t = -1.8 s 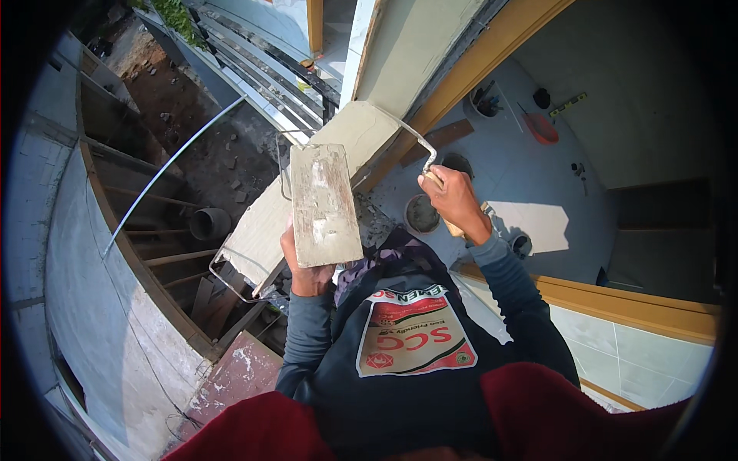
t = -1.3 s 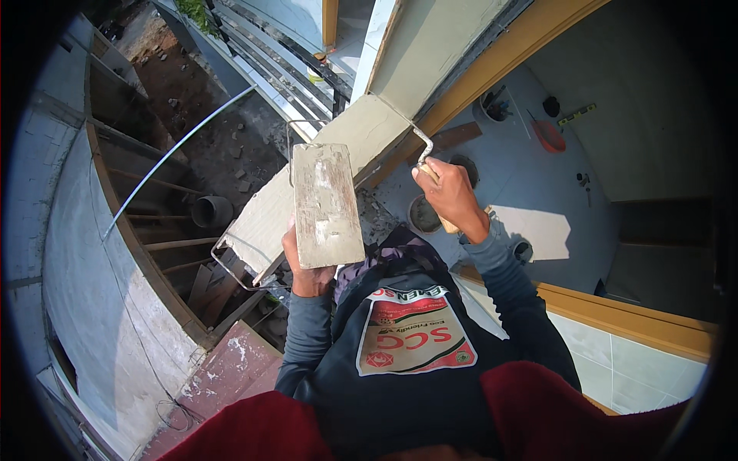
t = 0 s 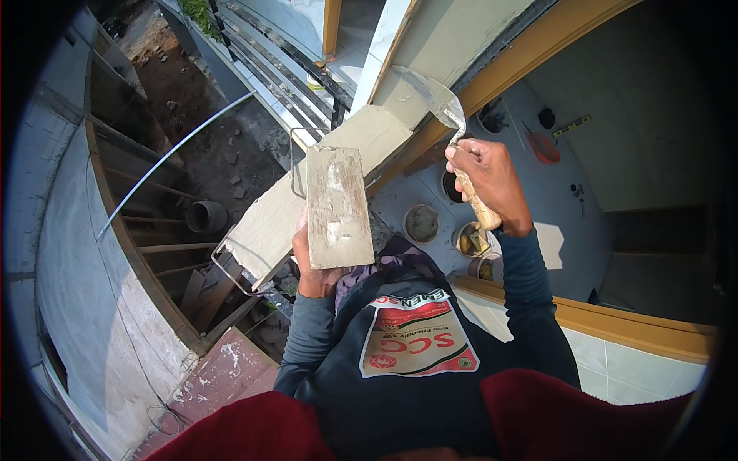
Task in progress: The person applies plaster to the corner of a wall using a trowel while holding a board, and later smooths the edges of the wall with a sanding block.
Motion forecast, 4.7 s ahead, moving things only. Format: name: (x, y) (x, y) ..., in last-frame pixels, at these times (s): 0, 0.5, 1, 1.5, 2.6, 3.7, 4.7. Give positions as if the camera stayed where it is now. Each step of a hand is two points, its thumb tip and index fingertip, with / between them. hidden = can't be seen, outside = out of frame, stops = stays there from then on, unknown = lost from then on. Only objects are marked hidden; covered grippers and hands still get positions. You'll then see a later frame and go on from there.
pointed steel trowel with wooden handle: (454, 120) (498, 94) (445, 124) (439, 150) (487, 104) (507, 99) (523, 92)
rectangular plastering float board: (338, 207) (358, 196) (355, 196) (360, 173) (383, 134) outside outside
left hand: (312, 217)/(326, 197) (331, 200)/(340, 174) (333, 196)/(342, 172) (322, 180)/(355, 157) (341, 146)/(341, 101) outside outside
right hand: (451, 150)/(452, 164) (489, 145)/(479, 139) (439, 162)/(444, 175) (497, 187)/(460, 200) (493, 143)/(504, 128) (506, 140)/(508, 140) (502, 131)/(503, 108)

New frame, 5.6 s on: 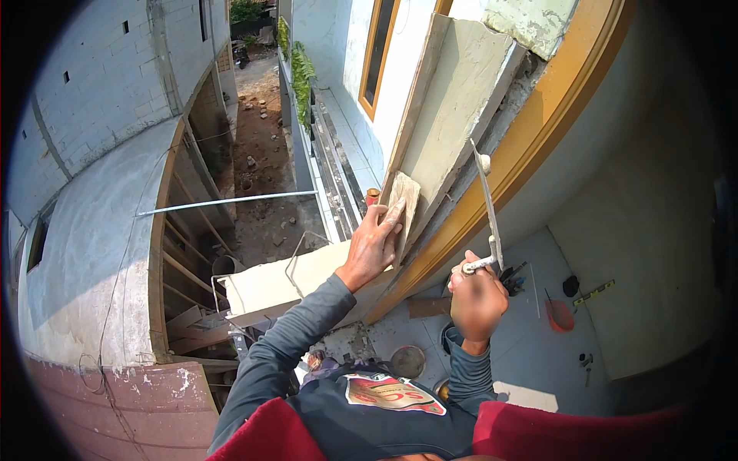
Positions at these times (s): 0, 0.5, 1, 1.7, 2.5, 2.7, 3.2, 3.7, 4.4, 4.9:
pointed steel trowel with wooden handle: (495, 240) (473, 225) (551, 112) (562, 114) (461, 218) (495, 160) (510, 94) (469, 175) (466, 208) (525, 102)
rectangular plastering float board: (402, 212) (341, 295) (338, 294) (329, 296) (332, 297) (334, 296) (328, 295) (323, 293) (329, 298) (321, 295)
left hand: (393, 230)/(404, 200) (333, 297)/(334, 277) (328, 294)/(333, 277) stops
right hand: (457, 274)/(466, 259) (435, 261)/(445, 245) (549, 156)/(534, 167) (587, 146)/(559, 164) (463, 247)/(461, 262) (502, 199)/(502, 223) (519, 127)/(501, 135) (459, 208)/(448, 209) (460, 248)/(461, 268) (518, 142)/(508, 139)

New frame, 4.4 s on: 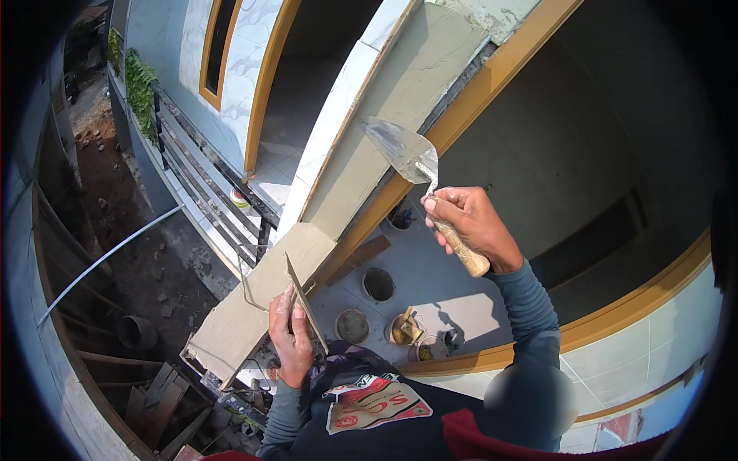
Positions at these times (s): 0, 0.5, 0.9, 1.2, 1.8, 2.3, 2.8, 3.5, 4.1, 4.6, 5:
pointed steel trowel with wooden handle: (422, 168) (484, 82) (420, 82) (413, 86) (416, 96) (373, 201) (446, 85) (354, 246) (476, 114) (391, 207) (419, 206)
left hand: (298, 308)/(292, 287) (291, 309)/(285, 287) (284, 316)/(277, 294) (285, 312)/(277, 290) (289, 311)/(281, 289) (291, 314)/(284, 293) (297, 308)/(291, 287) (294, 310)/(288, 289) (300, 303)/(293, 282) (297, 306)/(290, 285) (296, 307)/(289, 287)
right hand: (431, 202)/(432, 218) (484, 113)/(462, 108) (402, 109)/(384, 105) (400, 113)/(382, 109) (412, 123)/(391, 122) (369, 232)/(358, 227) (460, 115)/(428, 114) (353, 277)/(350, 280) (472, 157)/(460, 160) (407, 231)/(394, 236) (418, 251)/(413, 244)

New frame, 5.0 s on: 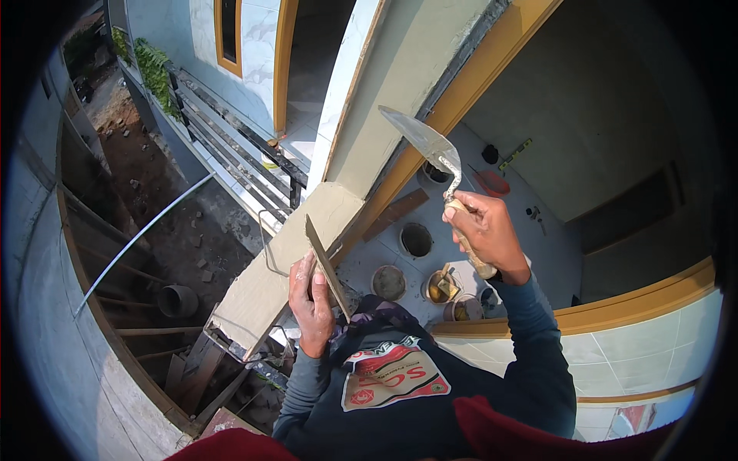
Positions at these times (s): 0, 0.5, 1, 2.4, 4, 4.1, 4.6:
pointed steel trowel with wooden handle: (447, 163) (510, 93) (468, 108) (371, 238) (447, 78) (422, 67) (420, 64)
rectangular plastering float board: (327, 267) (325, 267) (329, 260) (277, 268) (302, 264) (296, 269) (287, 276)
left hand: (317, 274)/(311, 253) (316, 273)/(310, 253) (317, 261)/(317, 241) (248, 293)/(265, 265) (277, 281)/(288, 255) (272, 288)/(281, 264) (263, 292)/(272, 269)
right hand: (447, 213)/(442, 204) (527, 145)/(498, 133) (474, 155)/(457, 144) (395, 241)/(388, 258) (426, 135)/(420, 115) (401, 115)/(394, 99) (392, 108)/(387, 91)

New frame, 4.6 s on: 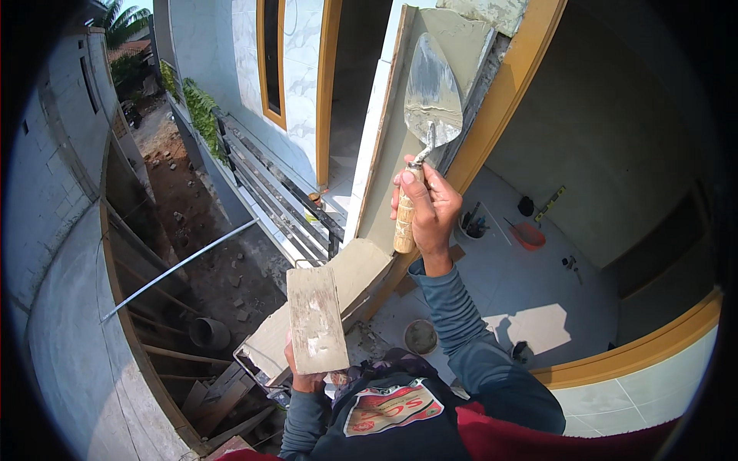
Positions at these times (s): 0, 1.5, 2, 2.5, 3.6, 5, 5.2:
pointed steel trowel with wooden handle: (432, 130) (466, 96) (437, 187) (467, 241) (501, 253) (513, 258) (516, 258)
rectangular plastering float board: (317, 319) (331, 315) (338, 319) (373, 286) (387, 247) (463, 94) (473, 74)
left hand: (293, 331)/(304, 312) (306, 323)/(316, 306) (319, 321)/(330, 304) (359, 287)/(356, 272) (384, 248)/(368, 241) (455, 85)/(429, 80) (463, 63)/(448, 71)
right hand: (409, 173)/(406, 157) (472, 136)/(451, 129) (435, 224)/(427, 215) (465, 284)/(460, 270) (500, 294)/(495, 279) (512, 298)/(506, 285) (514, 299)/(508, 287)

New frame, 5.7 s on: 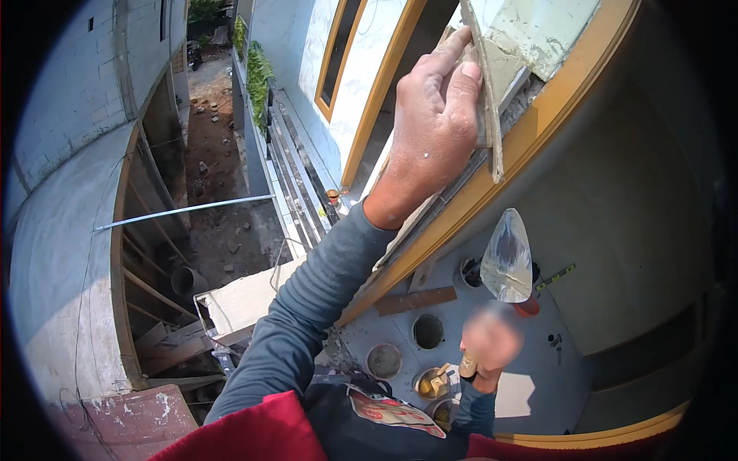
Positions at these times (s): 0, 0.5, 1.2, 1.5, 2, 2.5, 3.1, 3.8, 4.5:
pointed steel trowel with wooden handle: (505, 286) (423, 242) (466, 127) (480, 147) (465, 147) (450, 134) (452, 194) (361, 283) (343, 294)
rectangular plastering float board: (485, 86) (356, 198) (293, 239) (281, 248) (261, 257) (249, 259) (239, 275) (221, 313) (227, 320)
left hand: (473, 69)/(465, 37) (321, 199)/(345, 174) (273, 236)/(295, 211) (264, 245)/(283, 221) (245, 252)/(264, 229) (229, 260)/(249, 237) (216, 276)/(234, 255) (198, 315)/(211, 297) (205, 322)/(215, 305)
right hand: (478, 333)/(478, 314) (422, 282)/(437, 272) (417, 162)/(422, 148) (430, 169)/(424, 155) (416, 177)/(413, 166) (409, 165)/(401, 166) (428, 234)/(424, 218) (379, 295)/(369, 307) (365, 302)/(356, 317)

